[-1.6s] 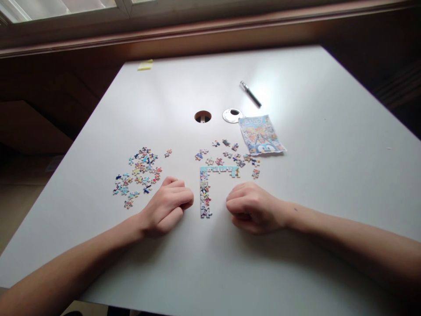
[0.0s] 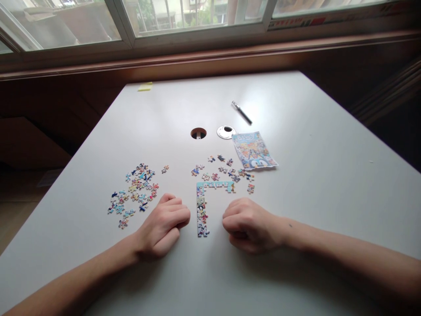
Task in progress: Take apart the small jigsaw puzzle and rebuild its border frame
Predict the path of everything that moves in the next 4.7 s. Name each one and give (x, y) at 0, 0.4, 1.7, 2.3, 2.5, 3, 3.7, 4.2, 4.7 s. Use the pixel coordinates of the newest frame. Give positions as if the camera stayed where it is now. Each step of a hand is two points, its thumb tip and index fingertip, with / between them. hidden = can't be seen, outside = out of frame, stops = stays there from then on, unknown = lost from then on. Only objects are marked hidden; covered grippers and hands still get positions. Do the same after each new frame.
blue and orange edge puzzle piece: (195, 172) (195, 172) (195, 172) (195, 172) (195, 172) (186, 200) (184, 221) (197, 240) (203, 241)
left hand: (179, 234)/(175, 230) (177, 234)/(173, 230) (178, 234)/(174, 231) (179, 234)/(177, 231) (181, 214)/(192, 209) (181, 205)/(190, 202) (179, 227)/(184, 230) (189, 243)/(195, 241) (197, 246)/(203, 241)
right hand: (239, 237)/(245, 234) (239, 235)/(245, 233) (239, 236)/(245, 234) (238, 237)/(245, 233) (238, 237)/(245, 233) (238, 235)/(245, 234) (238, 233)/(245, 234) (237, 233)/(245, 234) (223, 251)/(209, 246)

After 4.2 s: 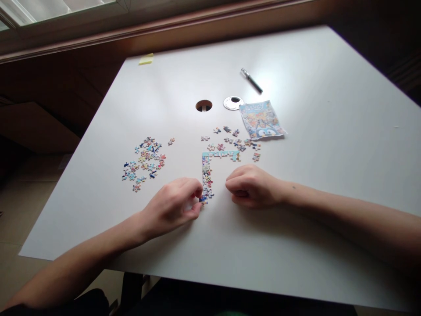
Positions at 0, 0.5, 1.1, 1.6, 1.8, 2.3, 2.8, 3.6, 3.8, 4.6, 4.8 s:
left hand: (196, 201)/(201, 198) (203, 203)/(209, 199) (207, 201)/(212, 195) (205, 200)/(206, 191) (206, 202)/(212, 180) (202, 195)/(213, 173) (194, 189)/(206, 171) (196, 184)/(205, 174) (206, 199)/(212, 174) (208, 158)/(215, 152) (229, 139)/(234, 142)
right hand: (240, 194)/(248, 192) (227, 207)/(214, 204) (227, 205)/(215, 203) (232, 207)/(238, 209) (234, 210)/(245, 211) (234, 212)/(243, 212) (235, 212)/(244, 211) (238, 211)/(248, 210) (239, 212)/(247, 211) (231, 212)/(239, 209) (231, 213)/(239, 210)

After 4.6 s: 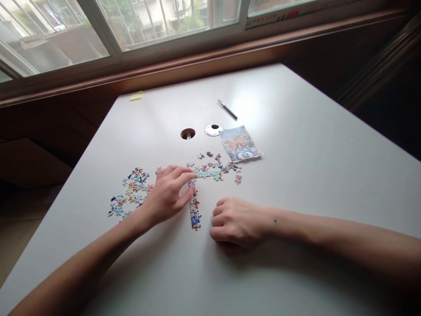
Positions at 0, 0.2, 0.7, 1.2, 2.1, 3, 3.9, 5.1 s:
blue and white corner puzzle piece: (218, 165) (218, 164) (218, 162) (196, 224) (194, 233) (195, 233) (197, 232) (192, 230)
left hand: (192, 186)/(198, 179) (211, 166)/(216, 167) (217, 161)/(219, 161) (193, 229)/(193, 225) (191, 229)/(196, 221) (191, 229)/(194, 225) (196, 232)/(196, 188) (196, 235)/(197, 184)
right hand: (220, 242)/(227, 238) (220, 243)/(227, 238) (220, 243)/(228, 240) (207, 227)/(203, 226) (203, 231)/(206, 233) (206, 236)/(204, 234) (211, 239)/(217, 239) (215, 201)/(216, 204)

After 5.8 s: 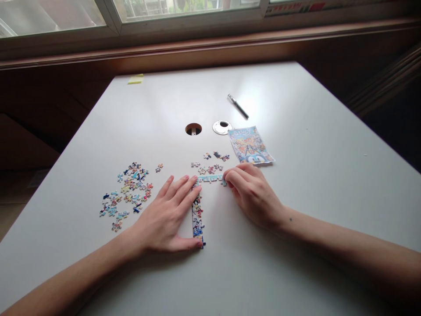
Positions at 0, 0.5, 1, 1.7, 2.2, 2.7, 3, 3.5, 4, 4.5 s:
left hand: (201, 243)/(203, 189) (201, 244)/(204, 189) (201, 244)/(204, 189) (193, 224)/(197, 182) (184, 209)/(192, 194) (176, 214)/(175, 218) (174, 214)/(171, 217) (175, 212)/(175, 216) (175, 208)/(178, 213) (178, 206)/(183, 210)
right hand: (231, 180)/(230, 189) (233, 182)/(229, 190) (229, 187)/(222, 194) (223, 227)/(232, 232) (224, 229)/(234, 232) (224, 228)/(234, 232) (224, 228)/(235, 232) (257, 168)/(251, 167) (265, 172)/(263, 173) (241, 158)/(236, 158)

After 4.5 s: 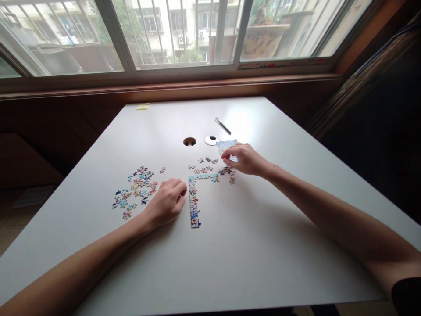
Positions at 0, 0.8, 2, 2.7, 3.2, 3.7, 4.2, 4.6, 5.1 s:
dark blue and orange puzzle piece: (201, 160) (201, 160) (201, 217) (207, 221) (204, 223) (201, 225) stops
left hand: (179, 196)/(183, 199) (180, 196)/(183, 199) (188, 224)/(192, 224) (188, 234)/(197, 234) (187, 236)/(199, 235) (187, 236)/(201, 234) (187, 237)/(200, 235) (188, 238)/(200, 235) (194, 228)/(197, 231)
right hand: (225, 160)/(223, 161) (210, 155)/(205, 155) (204, 223)/(200, 223) (213, 224)/(205, 222) (211, 228)/(203, 224) (206, 229)/(199, 226) (209, 229)/(204, 230) stops

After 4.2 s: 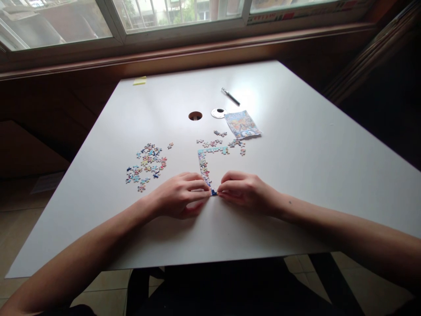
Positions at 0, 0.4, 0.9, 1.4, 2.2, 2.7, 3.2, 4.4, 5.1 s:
left hand: (203, 204)/(216, 201) (203, 204)/(215, 200) (208, 195)/(211, 198) (207, 195)/(217, 193) (208, 194)/(220, 191) (207, 195)/(219, 191) (201, 183)/(202, 187) (198, 183)/(199, 182) (195, 184)/(197, 187)
right hand: (224, 195)/(219, 197) (224, 196)/(217, 197) (223, 198)/(217, 195) (227, 195)/(231, 199) (230, 197)/(238, 199) (230, 198)/(237, 200) (229, 197)/(240, 199) (245, 184)/(261, 186) (221, 129)/(222, 128)

